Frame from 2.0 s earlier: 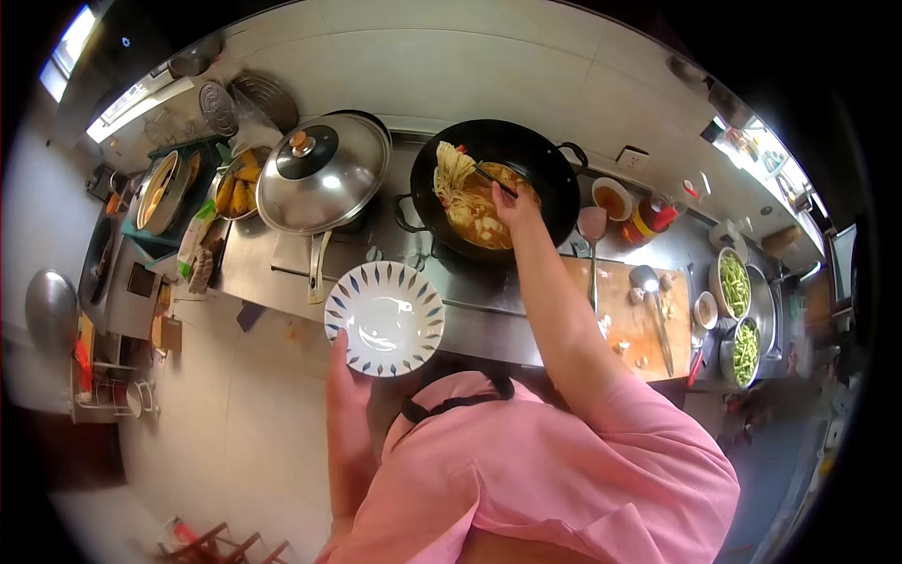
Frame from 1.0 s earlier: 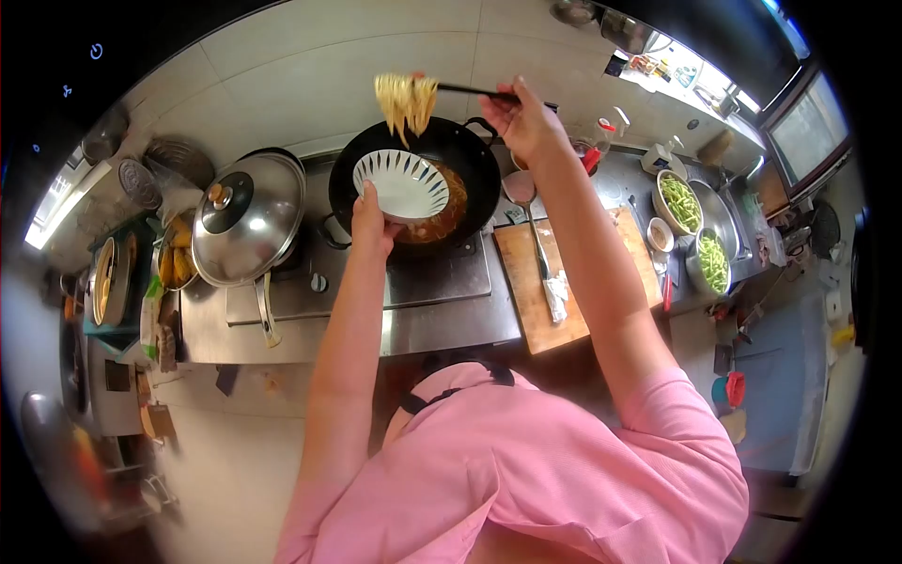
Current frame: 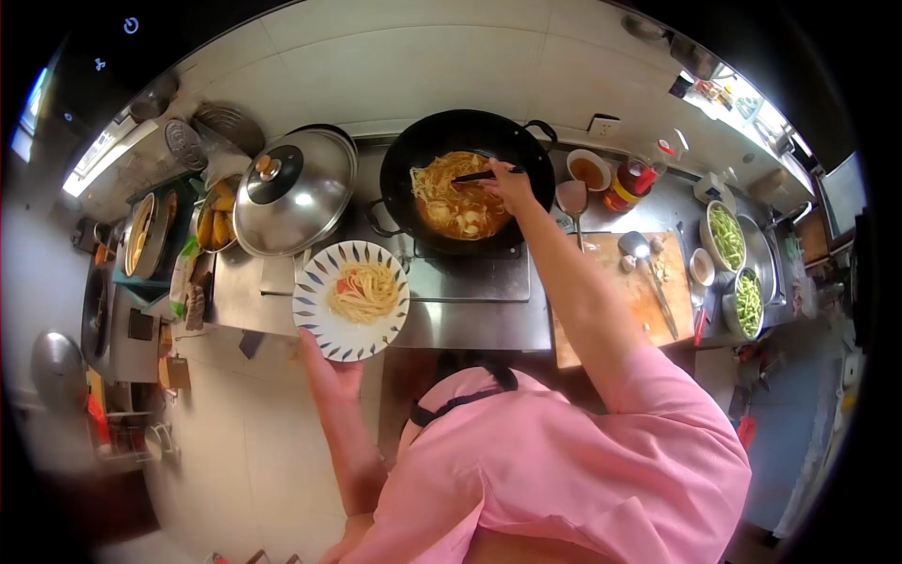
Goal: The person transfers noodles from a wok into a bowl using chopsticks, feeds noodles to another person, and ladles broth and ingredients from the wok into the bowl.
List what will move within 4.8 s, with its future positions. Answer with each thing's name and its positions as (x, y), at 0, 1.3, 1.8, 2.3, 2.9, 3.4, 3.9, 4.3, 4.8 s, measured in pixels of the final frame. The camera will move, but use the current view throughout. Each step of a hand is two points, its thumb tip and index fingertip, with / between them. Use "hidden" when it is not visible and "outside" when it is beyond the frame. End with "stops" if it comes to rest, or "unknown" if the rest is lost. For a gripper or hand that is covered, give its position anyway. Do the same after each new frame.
white bowl with blue leaf pattern: (351, 300) (438, 194) (421, 206) (347, 281) (356, 276) (399, 225) (444, 193) (378, 247) (363, 287)
pair of black chopsticks: (482, 175) (533, 68) (582, 176) (482, 181) (450, 179) (500, 107) (528, 148) (546, 200) (504, 181)
serving of noodles: (362, 292) (443, 199) (430, 212) (358, 280) (369, 276) (406, 230) (451, 200) (388, 248) (372, 287)
left hand: (299, 328)/(319, 308) (398, 195)/(422, 188) (371, 219)/(398, 206) (299, 309)/(319, 289) (306, 303)/(325, 281) (349, 239)/(374, 227) (396, 198)/(424, 190) (323, 265)/(347, 248) (309, 310)/(331, 290)
right hand: (492, 160)/(488, 166) (596, 68)/(575, 76) (576, 158)/(565, 165) (491, 165)/(487, 169) (485, 172)/(472, 179) (546, 103)/(530, 110) (544, 119)/(529, 134) (529, 187)/(523, 209) (519, 165)/(511, 168)

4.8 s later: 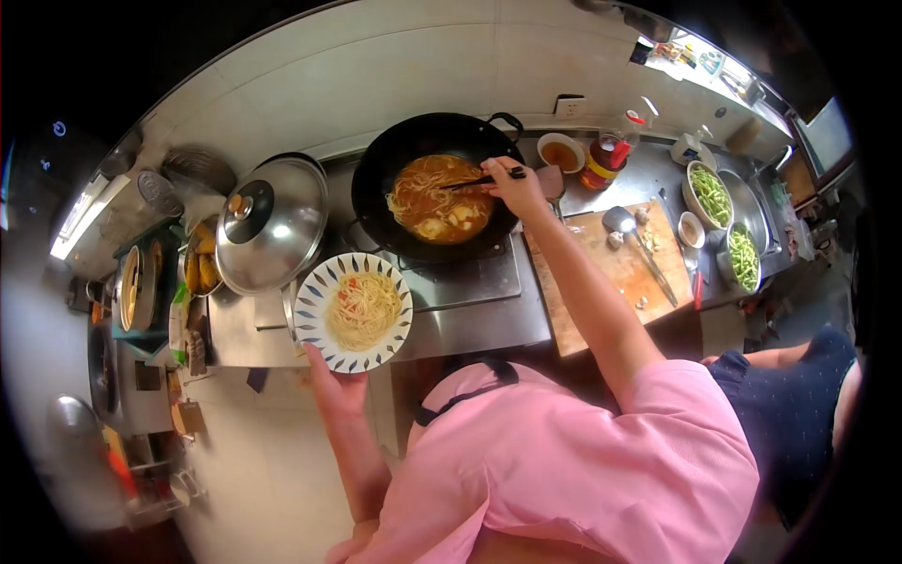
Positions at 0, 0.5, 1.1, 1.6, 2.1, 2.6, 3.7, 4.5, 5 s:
white bowl with blue leaf pattern: (354, 312) (438, 299) (498, 311) (475, 312) (431, 325) (413, 328) (455, 302) (577, 403) (644, 469)
pair of black chopsticks: (476, 180) (528, 199) (588, 208) (534, 216) (491, 191) (469, 195) (545, 299) (628, 450) (628, 552)
serving of noodles: (362, 310) (449, 300) (505, 315) (482, 314) (438, 327) (420, 330) (462, 308) (582, 412) (639, 477)
left hand: (305, 344)/(323, 320) (378, 310)/(404, 295) (446, 305)/(470, 301) (423, 315)/(447, 306) (381, 340)/(402, 325) (362, 346)/(385, 330) (400, 308)/(427, 295) (524, 396)/(551, 381) (618, 444)/(640, 437)
right hand: (489, 162)/(482, 166) (559, 186)/(543, 189) (649, 220)/(630, 210) (591, 188)/(564, 212) (528, 157)/(513, 178) (471, 181)/(475, 186) (596, 292)/(579, 295) (673, 481)/(657, 469) outside

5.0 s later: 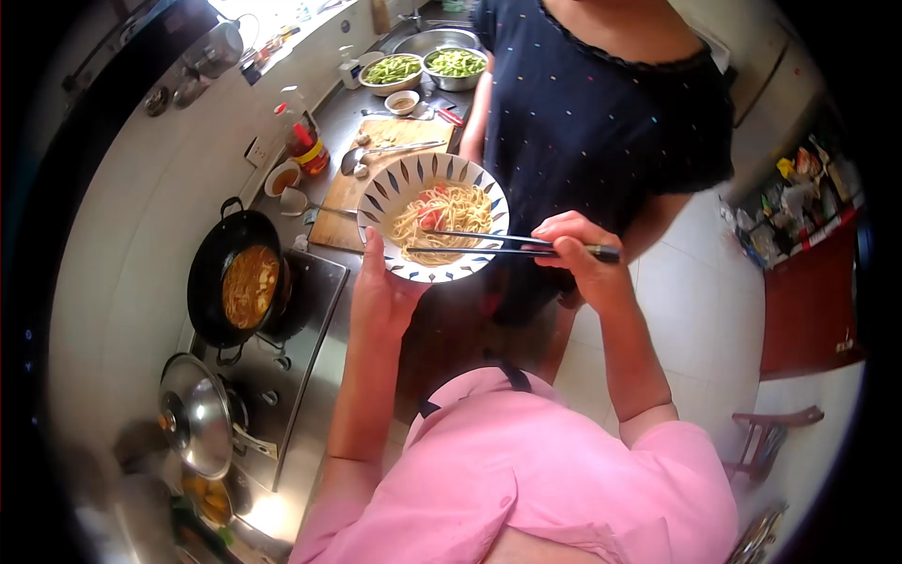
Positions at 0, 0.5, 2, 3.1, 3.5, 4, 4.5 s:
white bowl with blue leaf pattern: (433, 217) (454, 218) (514, 144) (505, 127) (464, 117) (387, 125) (420, 144)
pair of black chopsticks: (507, 245) (520, 224) (650, 147) (642, 124) (627, 124) (531, 115) (508, 127)
serving of noodles: (443, 224) (463, 230) (524, 157) (515, 141) (475, 129) (399, 137) (430, 160)
left hand: (367, 232)/(401, 215) (386, 223)/(426, 211) (434, 143)/(479, 137) (427, 124)/(471, 122) (389, 124)/(432, 119) (313, 141)/(358, 125) (350, 156)/(390, 141)
right hand: (564, 234)/(546, 240) (599, 228)/(568, 230) (663, 196)/(678, 175) (662, 193)/(677, 173) (645, 189)/(661, 163) (572, 181)/(571, 153) (541, 196)/(548, 163)

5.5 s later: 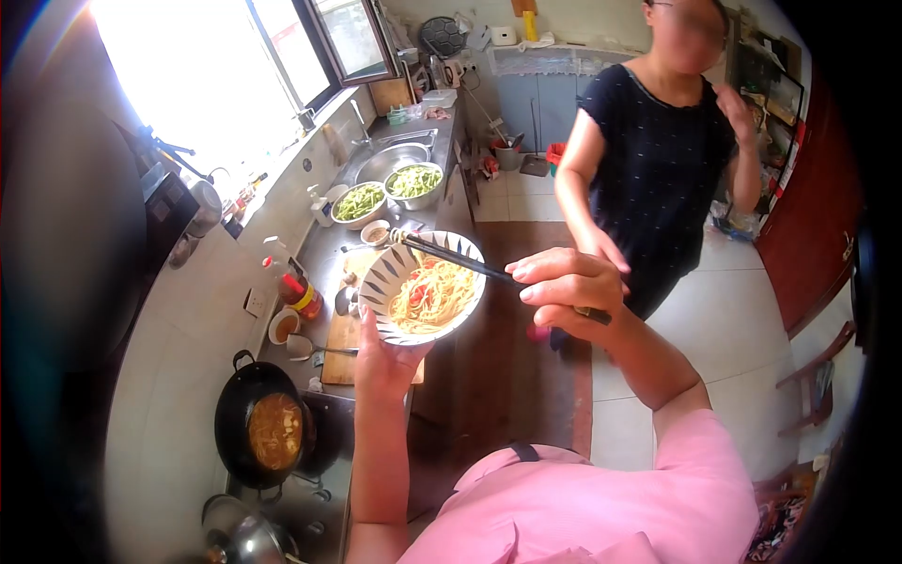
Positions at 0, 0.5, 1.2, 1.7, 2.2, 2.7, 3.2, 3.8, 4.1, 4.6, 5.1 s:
white bowl with blue leaf pattern: (421, 288) (427, 286) (443, 277) (502, 323) (563, 322) (585, 317) (574, 325) (567, 328) (538, 340) (500, 342) (498, 333)
pair of black chopsticks: (493, 274) (502, 279) (517, 190) (588, 221) (749, 175) (740, 206) (689, 257) (655, 255) (599, 246) (589, 270) (562, 284)
serving of noodles: (431, 295) (436, 295) (452, 280) (512, 317) (573, 317) (591, 313) (580, 319) (571, 323) (544, 338) (504, 342) (503, 333)
left hand: (365, 309)/(394, 293) (365, 309)/(395, 291) (360, 293)/(401, 280) (408, 326)/(460, 317) (467, 311)/(511, 320) (494, 308)/(533, 317) (482, 324)/(520, 326) (480, 338)/(514, 337) (460, 354)/(496, 352) (441, 366)/(461, 357) (438, 354)/(457, 344)
right hand: (528, 319)/(532, 297) (540, 326)/(544, 303) (634, 129)/(606, 153) (700, 81)/(677, 106) (740, 83)/(733, 100) (705, 101)/(707, 125) (716, 138)/(708, 164) (693, 123)/(684, 153) (664, 162)/(649, 183) (623, 221)/(613, 244) (601, 239)/(587, 259)

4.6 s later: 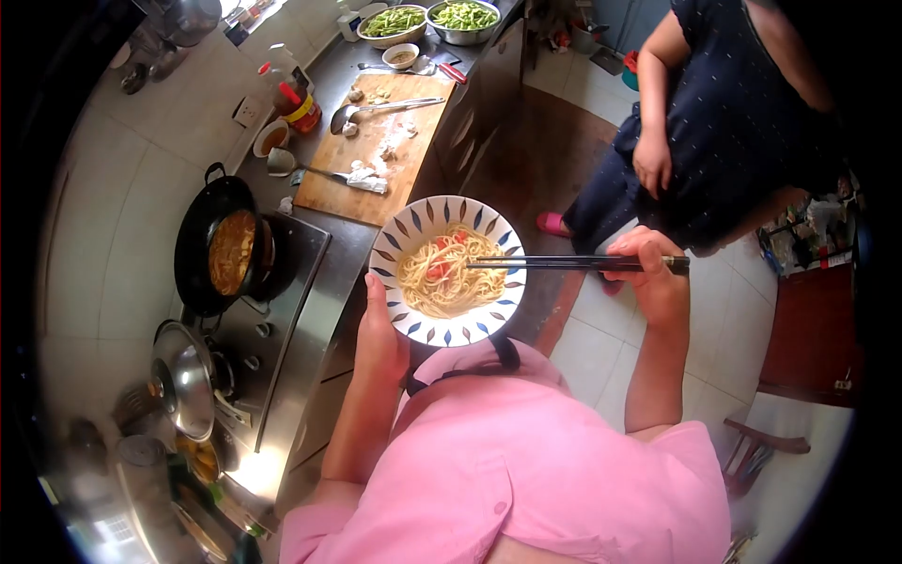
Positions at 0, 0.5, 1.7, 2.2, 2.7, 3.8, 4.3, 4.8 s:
white bowl with blue leaf pattern: (447, 271) (450, 260) (425, 274) (444, 301) (465, 307) (474, 291) (449, 284) (368, 334)
pair of black chopsticks: (578, 262) (540, 254) (535, 231) (708, 467) outside (556, 484) (543, 394) (455, 319)
serving of noodles: (451, 272) (453, 262) (429, 281) (449, 312) (468, 322) (477, 309) (452, 297) (369, 338)
left hand: (369, 277)/(402, 265) (371, 262)/(403, 250) (347, 271)/(384, 259) (351, 276)/(399, 261) (368, 277)/(420, 267) (369, 271)/(427, 254) (364, 266)/(408, 249) (335, 346)/(354, 333)
right hand: (652, 241)/(625, 251) (614, 238)/(586, 243) (688, 286)/(643, 267) outside/(699, 560) outside (554, 555)/(580, 518) (618, 467)/(599, 432) (507, 310)/(488, 313)

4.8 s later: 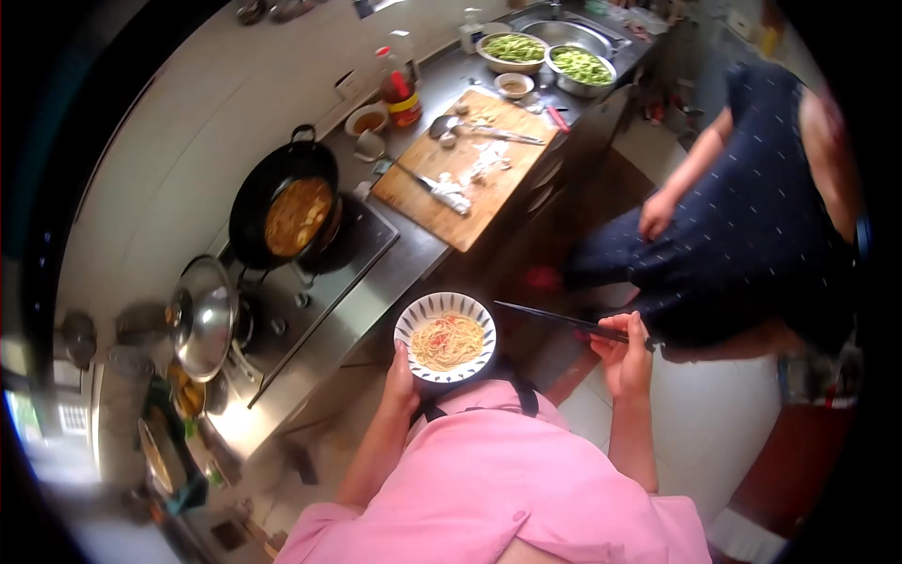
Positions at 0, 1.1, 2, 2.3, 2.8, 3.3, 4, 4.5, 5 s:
white bowl with blue leaf pattern: (445, 337) (398, 200) (400, 195) (400, 195) (400, 195) (400, 195) hidden hidden hidden
pair of black chopsticks: (578, 323) (535, 289) (467, 217) (433, 162) (366, 132) (397, 128) (454, 122) (454, 122) hidden
black two-handled wok: (283, 204) (283, 204) (283, 204) (283, 204) (283, 204) (281, 208) (322, 195) (361, 207) (448, 177)
serving of noodles: (447, 341) (402, 204) (401, 194) (401, 194) (401, 194) (401, 194) hidden hidden hidden
left hand: (399, 341)/(424, 335) (371, 210)/(391, 213) (383, 266)/(394, 273) (326, 315)/(334, 316) (222, 284)/(234, 288) (226, 283)/(233, 280) (214, 252)/(224, 253) (245, 249)/(259, 251) (335, 234)/(348, 237)
right hand: (640, 315)/(617, 319) (599, 293)/(576, 289) (512, 175)/(491, 186) (485, 113)/(474, 127) (319, 112)/(328, 117) (298, 128)/(312, 124) (376, 100)/(391, 108) (436, 116)/(449, 123) (502, 76)/(516, 84)

